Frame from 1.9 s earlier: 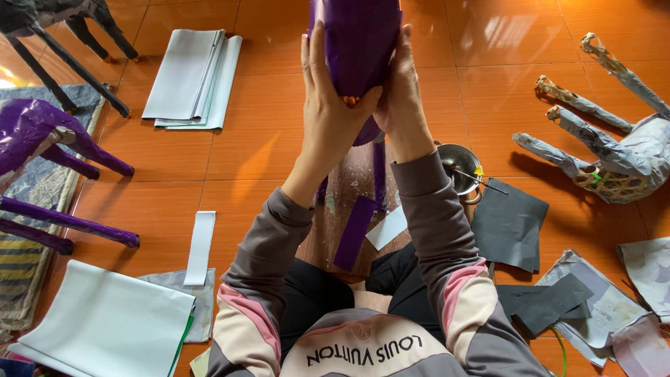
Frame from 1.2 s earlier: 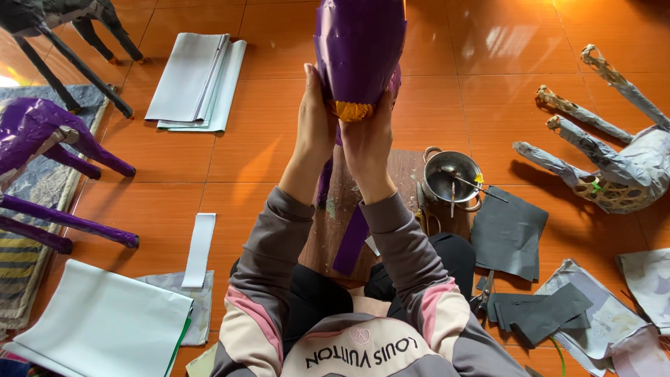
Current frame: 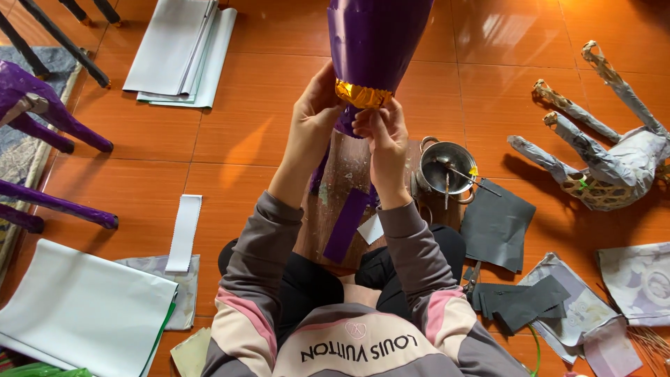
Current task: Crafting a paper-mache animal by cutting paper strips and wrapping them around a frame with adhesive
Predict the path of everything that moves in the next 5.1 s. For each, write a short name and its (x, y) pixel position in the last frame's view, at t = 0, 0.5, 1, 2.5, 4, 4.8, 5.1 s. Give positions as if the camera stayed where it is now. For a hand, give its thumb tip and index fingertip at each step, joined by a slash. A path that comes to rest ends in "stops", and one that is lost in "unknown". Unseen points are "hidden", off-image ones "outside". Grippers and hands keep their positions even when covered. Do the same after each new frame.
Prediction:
purple paper-mache animal: (372, 58) (360, 93) (356, 85) (310, 142) (290, 112) (319, 171) (319, 171)
left hand: (343, 109)/(336, 63) (326, 159)/(328, 145) (386, 132)/(361, 115) (262, 203)/(240, 185) (187, 264)/(177, 254) (228, 302)/(225, 294) (293, 276)/(295, 268)
right hand: (375, 114)/(377, 97) (393, 213)/(383, 204) (436, 218)/(420, 208) (356, 210)/(365, 189) (327, 153)/(330, 158) (332, 265)/(328, 250) (334, 258)/(335, 256)

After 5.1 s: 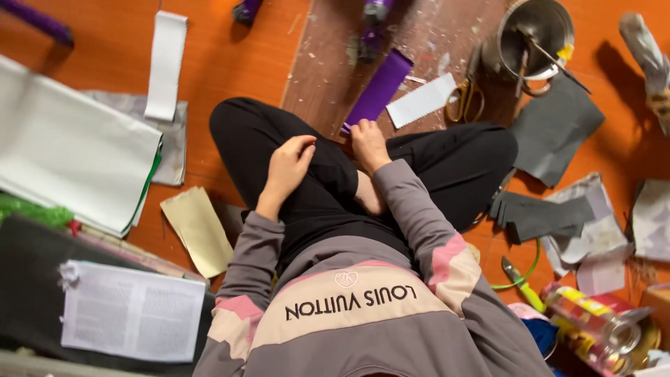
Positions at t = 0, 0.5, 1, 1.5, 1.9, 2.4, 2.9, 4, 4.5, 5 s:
long purple paper strip with white back: (378, 91) (386, 78) (316, 41) (173, 54) (171, 64) stops
printed booklet with blue cover: (133, 311) (133, 311) (133, 311) (133, 311) (133, 311) (124, 318) (136, 267) (297, 192) (432, 84) (92, 299)
loose printed page: hidden hidden hidden hidden hidden hidden hidden (262, 169) (15, 180) hidden
left hand: (312, 146)/(315, 137) (355, 130)/(359, 83) (279, 82)/(280, 60) (161, 93)/(160, 86) (195, 136)/(176, 128) (130, 256)/(109, 274) (126, 233)/(119, 242) (234, 185)/(238, 183) outside/(12, 212) unknown
right hand: (355, 135)/(356, 134) (381, 123)/(380, 118) (414, 71)/(415, 56) (369, 121)/(366, 118) (369, 121)/(370, 118) (360, 125)/(362, 127) (351, 132)/(350, 129) (336, 153)/(309, 144) (498, 78)/(499, 67) (212, 169)/(193, 148)

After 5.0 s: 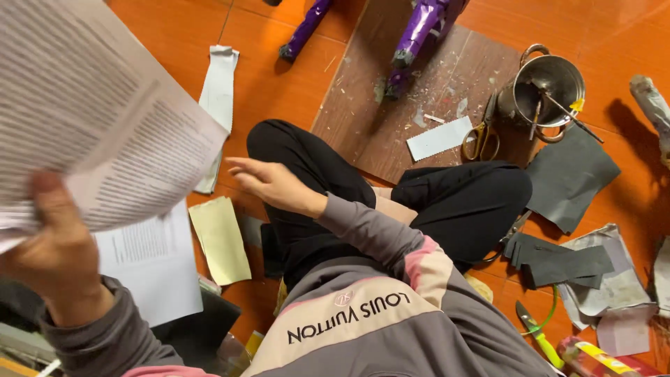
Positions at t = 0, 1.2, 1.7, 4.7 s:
loose printed page: hidden (327, 208) (345, 233) (320, 130)
right hand: (244, 175)/(230, 156) (341, 203)/(339, 204) (351, 226)/(355, 238) unknown

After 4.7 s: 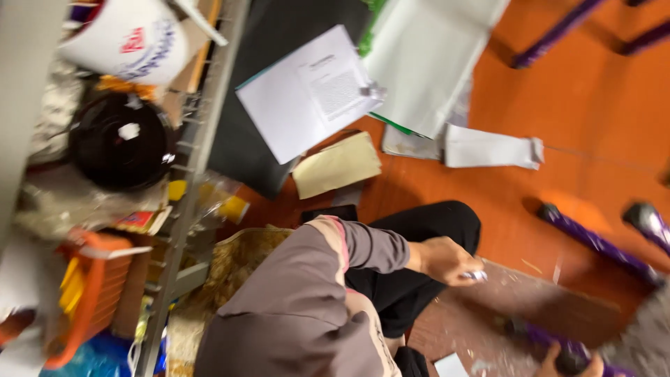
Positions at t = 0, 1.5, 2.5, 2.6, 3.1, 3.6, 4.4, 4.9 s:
purple paper-mache animal: hidden (532, 277) (532, 275) (534, 272) (537, 259) (536, 294) (494, 309) (489, 306)
loose printed page: (476, 275) (452, 313) hidden hidden hidden hidden hidden hidden
left hand: (477, 282)/(473, 270) (440, 317)/(452, 314) (449, 306)/(455, 307) (460, 308)/(467, 311) (491, 316)/(522, 330) (547, 283)/(586, 277) (540, 156)/(551, 137) (550, 153)/(559, 154)

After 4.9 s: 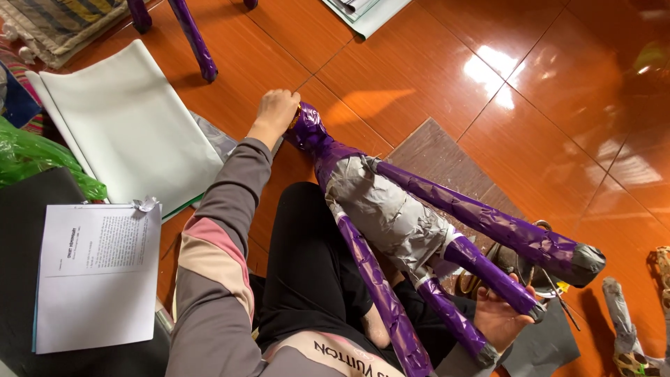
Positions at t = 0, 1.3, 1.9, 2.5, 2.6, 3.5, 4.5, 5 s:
purple paper-mache animal: (385, 209) (389, 197) (389, 71) (394, 94) stops
short white paper strip with purple back: (447, 267) (447, 267) (447, 267) (447, 267) (447, 267) (414, 249) (406, 256) (403, 236)
wooden glue stick: (533, 291) (533, 291) (533, 291) (533, 291) (533, 291) (530, 279) (529, 281) (481, 285)
left hand: (289, 103)/(293, 98) (355, 227)/(364, 203) (337, 206)/(338, 196) (369, 237)/(364, 242) (392, 255)/(394, 252) (397, 247)/(401, 240) (396, 255)/(392, 254) (392, 243)/(388, 243)
right hand: (530, 319)/(529, 288) (520, 320)/(535, 292) (372, 174)/(378, 154) (428, 262)/(427, 263) (472, 277)/(470, 276) (511, 297)/(511, 292) (509, 301)/(502, 292) (475, 291)/(469, 284)

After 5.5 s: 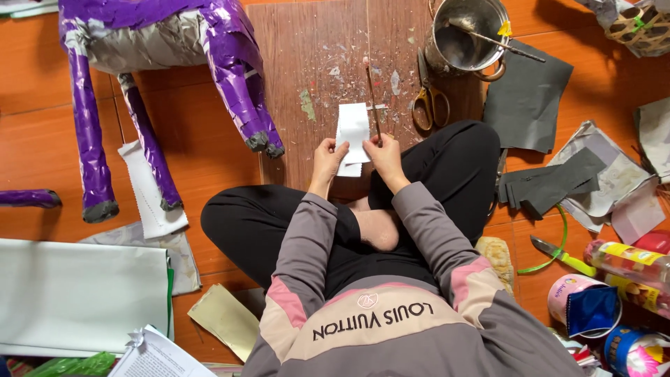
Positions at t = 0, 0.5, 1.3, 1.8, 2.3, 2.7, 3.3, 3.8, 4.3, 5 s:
short white paper strip with purple back: (353, 132) (328, 142) (330, 136) (333, 136) (334, 138) (332, 139) (330, 139) (336, 131) (341, 137) (368, 119)
short white paper strip: (350, 170) (411, 96) (411, 91) stops
wooden glue stick: (373, 103) (401, 95) (338, 142) (369, 175) (356, 141) (339, 125) (343, 130) (379, 158) (403, 151) (477, 55)
left hand: (349, 142)/(342, 142) (319, 145)/(321, 147) (331, 150)/(330, 151) (328, 150)/(323, 152) (328, 152)/(326, 153) (328, 154)/(328, 155) (327, 153)/(326, 155) (334, 141)/(337, 141) (333, 136)/(337, 135) (306, 98)/(261, 72)
right hand: (364, 140)/(369, 142) (389, 134)/(405, 118) (370, 163)/(363, 151) (392, 204)/(386, 192) (381, 173)/(369, 159) (361, 155)/(348, 138) (369, 162)/(355, 142) (396, 181)/(387, 167) (428, 176)/(417, 166) (382, 119)/(382, 114)

